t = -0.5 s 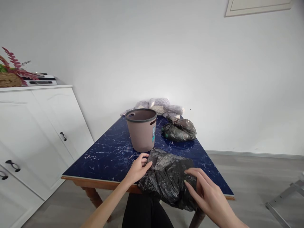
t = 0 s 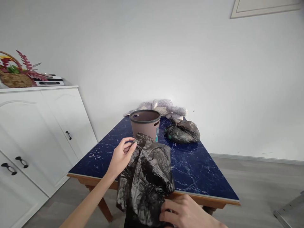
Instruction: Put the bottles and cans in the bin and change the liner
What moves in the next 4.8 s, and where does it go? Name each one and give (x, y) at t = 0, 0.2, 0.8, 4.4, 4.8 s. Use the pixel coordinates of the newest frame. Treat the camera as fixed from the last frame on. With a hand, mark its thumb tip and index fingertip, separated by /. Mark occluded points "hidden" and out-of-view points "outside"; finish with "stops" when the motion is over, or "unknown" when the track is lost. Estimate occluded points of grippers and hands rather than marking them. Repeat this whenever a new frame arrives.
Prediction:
black bin liner: (146, 181) (138, 176) (130, 153) hidden (153, 133)
mauve plastic waste bin: (145, 127) (145, 127) (145, 127) (141, 157) (142, 157)
left hand: (137, 143)/(135, 141) (136, 141)/(134, 138) (105, 125)/(102, 122) (131, 145)/(127, 125) (123, 134)/(123, 120)
right hand: (162, 221)/(161, 217) (159, 185)/(156, 173) (165, 183)/(160, 181) unknown

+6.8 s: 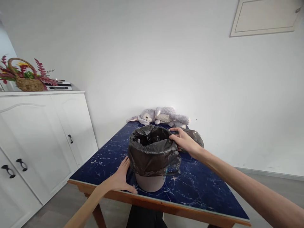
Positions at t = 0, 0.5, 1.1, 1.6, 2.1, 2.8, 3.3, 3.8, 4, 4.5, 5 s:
black bin liner: (153, 151) (178, 149) (215, 147) stops
mauve plastic waste bin: (151, 172) (178, 169) (206, 165) stops
left hand: (136, 190)/(134, 156) (129, 170)/(128, 160) (129, 170)/(129, 160) (129, 167)/(128, 160) (128, 165)/(128, 161) (128, 164)/(128, 160) (127, 164)/(128, 161) (121, 163)/(122, 160) stops

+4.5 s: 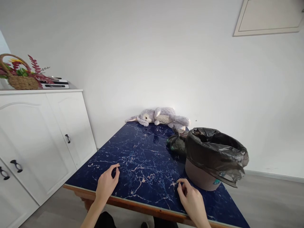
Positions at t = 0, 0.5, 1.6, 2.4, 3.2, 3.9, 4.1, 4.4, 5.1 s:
black plastic rubbish bag: (177, 144) (177, 144) (154, 159) (150, 167) (147, 169) (146, 177) (148, 180) (150, 180) (150, 184)
left hand: (119, 169)/(120, 166) (119, 169)/(120, 165) (143, 175)/(143, 166) (124, 164)/(125, 163) (113, 156)/(112, 155) (139, 202)/(137, 207) (142, 201)/(144, 185) (135, 193)/(138, 187) (140, 202)/(150, 192)
right hand: (179, 184)/(178, 184) (169, 165)/(168, 158) (161, 174)/(156, 172) (162, 154)/(162, 152) (175, 155)/(175, 149) (150, 182)/(149, 183) (152, 192)/(152, 195) (157, 194)/(153, 196) (157, 216)/(154, 213)

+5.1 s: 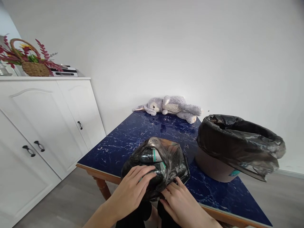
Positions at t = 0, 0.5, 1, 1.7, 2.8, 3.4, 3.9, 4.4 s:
black plastic rubbish bag: (157, 168) (159, 169) (156, 170) (156, 169) (164, 177) (162, 172) stops
clear bottle with teal cap: (154, 170) (153, 169) (106, 134) (112, 133) (119, 128) stops
clear bottle with teal cap: (150, 156) (150, 156) (150, 156) (150, 156) (158, 164) (156, 205) (65, 159) (101, 141)
left hand: (146, 183)/(157, 175) (143, 173)/(144, 165) (90, 124)/(91, 120) (116, 123)/(112, 119) (140, 165)/(132, 147) (119, 206)/(118, 176) (78, 160)/(62, 140) (108, 135)/(96, 129)
right hand: (163, 198)/(159, 195) (174, 191)/(174, 200) (175, 182)/(171, 175) (155, 178)/(148, 167) (159, 174)/(157, 157) outside/(147, 202) (160, 177)/(157, 172) (159, 173)/(160, 166)

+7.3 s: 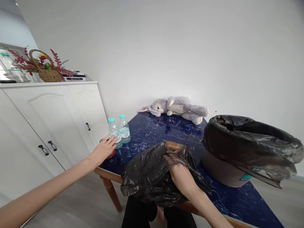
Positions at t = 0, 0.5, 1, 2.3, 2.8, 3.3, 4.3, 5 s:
black plastic rubbish bag: (161, 174) (169, 173) (166, 174) (170, 172) (170, 172) (170, 172) (182, 183) (169, 187)
orange soda can: (110, 151) (117, 142) stops
orange soda can: (175, 147) (172, 147) hidden (90, 159) (96, 154) (104, 148) stops
left hand: (109, 147)/(116, 148) (135, 179)/(143, 181) (161, 160)/(169, 152) (103, 157)/(88, 155) (107, 154)/(91, 152) (114, 149)/(99, 146) (143, 193)/(148, 193) (161, 165)/(162, 153)
right hand: (173, 165)/(160, 153) (169, 153)/(161, 149) unknown

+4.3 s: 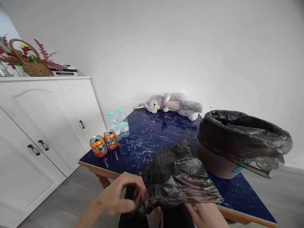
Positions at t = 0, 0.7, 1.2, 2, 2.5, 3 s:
black plastic rubbish bag: (177, 177) (164, 182) (157, 172) (154, 177) (162, 180) (165, 181)
left hand: (138, 189)/(143, 189) (157, 161)/(158, 149) (153, 153)/(154, 142) (142, 155)/(143, 147) (151, 159)/(148, 146) (147, 158)/(148, 147)
right hand: (184, 197)/(180, 185) (190, 178)/(185, 168) (162, 186)/(157, 169) (173, 221)/(165, 206) (155, 154)/(161, 146) (170, 164)/(174, 152)

